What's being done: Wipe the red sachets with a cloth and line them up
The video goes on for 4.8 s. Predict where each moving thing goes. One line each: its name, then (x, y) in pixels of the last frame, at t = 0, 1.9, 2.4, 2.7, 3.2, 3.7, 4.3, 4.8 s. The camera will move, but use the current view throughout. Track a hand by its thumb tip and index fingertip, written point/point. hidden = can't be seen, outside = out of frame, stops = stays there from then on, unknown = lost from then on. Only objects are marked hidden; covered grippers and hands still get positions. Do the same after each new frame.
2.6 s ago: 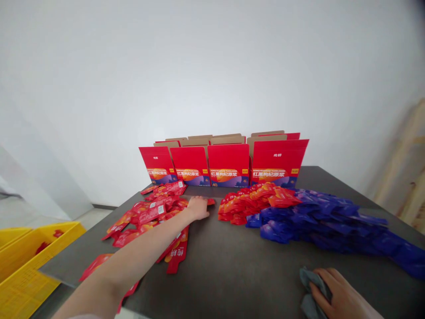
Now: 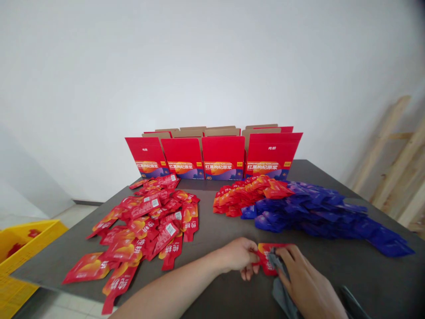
grey cloth: (283, 285) hidden hidden (301, 268) (303, 271) (304, 272) (294, 284) (316, 275)
red sachet: (273, 258) (253, 195) (259, 185) hidden hidden hidden hidden hidden
red sachet: hidden hidden hidden hidden (221, 216) (264, 257) (277, 283) (284, 276)
left hand: (266, 264)/(262, 265) (240, 177)/(240, 178) (254, 178)/(251, 176) unknown

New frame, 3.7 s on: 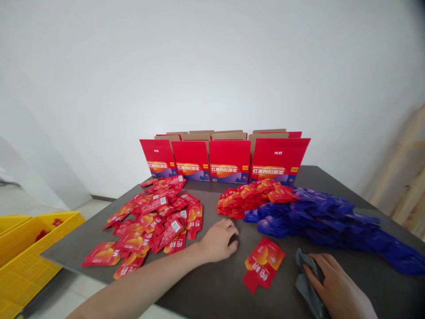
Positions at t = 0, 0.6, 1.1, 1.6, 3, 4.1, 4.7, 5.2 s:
grey cloth: (307, 281) (296, 292) (318, 284) (281, 293) (280, 285) (321, 273) (300, 268) (296, 266)
red sachet: (265, 261) (278, 288) (285, 282) (270, 266) (267, 261) (270, 248) (262, 243) (256, 186)
left hand: (243, 251)/(245, 239) (261, 294)/(260, 275) (256, 274)/(258, 270) (254, 265)/(260, 265) (247, 253)/(253, 253) (253, 245)/(248, 240) (247, 241)/(247, 237) (253, 171)/(252, 173)
right hand: (306, 266)/(303, 259) (289, 275)/(287, 268) (320, 269)/(317, 254) (282, 277)/(274, 264) (287, 276)/(275, 265) (320, 265)/(316, 254) (297, 254)/(296, 250) (296, 254)/(294, 249)

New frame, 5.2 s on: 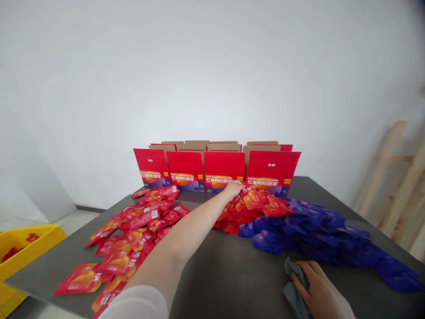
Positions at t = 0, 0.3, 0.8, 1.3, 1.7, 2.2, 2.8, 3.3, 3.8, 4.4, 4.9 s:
grey cloth: (294, 286) (294, 287) (295, 287) (296, 289) (282, 289) (296, 290) (271, 286) (254, 294) (259, 297) (294, 298) (298, 295)
red sachet: (189, 234) (189, 235) (190, 236) (215, 263) (260, 266) (257, 269) (252, 267) (247, 270) (248, 265) (262, 270) (263, 271)
left hand: (248, 183)/(248, 185) (249, 188)/(246, 186) (193, 247)/(196, 224) (209, 286)/(208, 257) (252, 283)/(252, 260) (244, 277)/(247, 250) (241, 273)/(249, 246) (241, 273)/(250, 245) (239, 268)/(249, 246) stops
right hand: (293, 273)/(292, 267) (292, 273)/(291, 267) (293, 276)/(291, 268) (294, 277)/(291, 268) (278, 268)/(274, 260) (295, 267)/(293, 265) (272, 263)/(269, 258) (254, 269)/(249, 263) (263, 276)/(257, 268) (291, 277)/(289, 271) (296, 275)/(292, 270)

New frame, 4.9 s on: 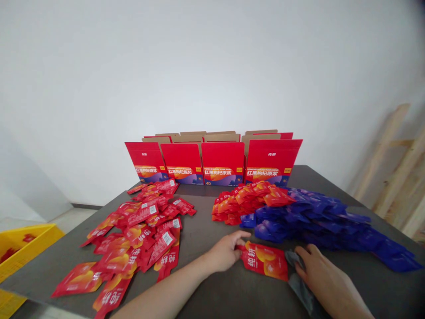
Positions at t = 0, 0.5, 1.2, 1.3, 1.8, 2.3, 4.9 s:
grey cloth: (299, 280) (287, 291) (275, 285) (286, 282) (270, 288) (263, 282) hidden
red sachet: (265, 261) (263, 256) (261, 261) (264, 261) (258, 258) (253, 263) hidden
red sachet: (168, 259) (168, 259) (168, 259) (168, 259) (168, 259) (168, 259) (187, 247)
left hand: (240, 258)/(251, 238) (241, 253)/(251, 237) (249, 264)/(244, 263) (249, 263)/(244, 262) (247, 260)/(244, 260) (249, 262)/(246, 263) (184, 258)/(185, 243)
right hand: (297, 261)/(293, 257) (287, 271)/(280, 266) (277, 260)/(272, 256) (289, 260)/(285, 258) (272, 273)/(264, 265) (263, 254)/(255, 255) unknown

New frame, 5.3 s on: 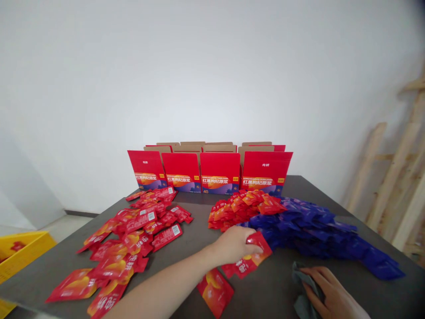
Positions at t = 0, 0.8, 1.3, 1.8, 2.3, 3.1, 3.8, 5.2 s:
grey cloth: (304, 291) (272, 296) (267, 297) (287, 290) (285, 290) (262, 293) (263, 296) (293, 293)
red sachet: (251, 254) (258, 275) (259, 271) (264, 272) (263, 272) (265, 273) (268, 271) (267, 275)
left hand: (261, 254)/(256, 252) (258, 295)/(253, 270) (250, 294)/(243, 271) (250, 281)/(249, 268) (249, 280)/(250, 272) (247, 275)/(246, 281) (248, 271)/(246, 277) (249, 279)/(248, 279)
right hand: (302, 281)/(297, 273) (273, 273)/(266, 268) (274, 284)/(262, 273) (285, 270)/(282, 265) (287, 271)/(284, 268) (262, 273)/(256, 266) (268, 280)/(262, 274) (296, 272)/(291, 269)

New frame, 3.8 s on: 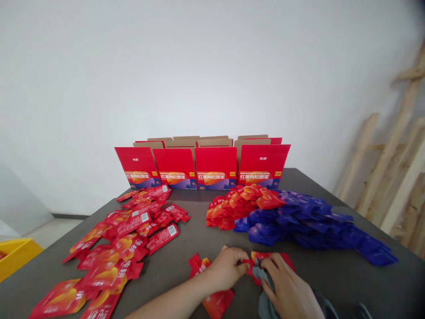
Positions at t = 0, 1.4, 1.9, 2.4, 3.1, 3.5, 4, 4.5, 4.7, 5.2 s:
grey cloth: (265, 292) (293, 285) hidden hidden (300, 283) (268, 284) (298, 280) (268, 286) (287, 285) (262, 283)
red sachet: (269, 268) (269, 272) (246, 210) (264, 197) hidden hidden hidden hidden hidden hidden
red sachet: (212, 291) (212, 291) (212, 291) (212, 291) (223, 299) (262, 269) (270, 265) (260, 263) (264, 263) (256, 266)
left hand: (248, 268)/(247, 274) (250, 276)/(249, 276) (240, 187)/(243, 186) (262, 180)/(258, 179) (209, 292)/(208, 270) (257, 262)/(257, 260) (246, 267)/(254, 252) (247, 267)/(251, 252) (247, 266)/(251, 253) (246, 267)/(252, 259)
right hand: (269, 275)/(263, 269) (295, 265)/(291, 262) unknown

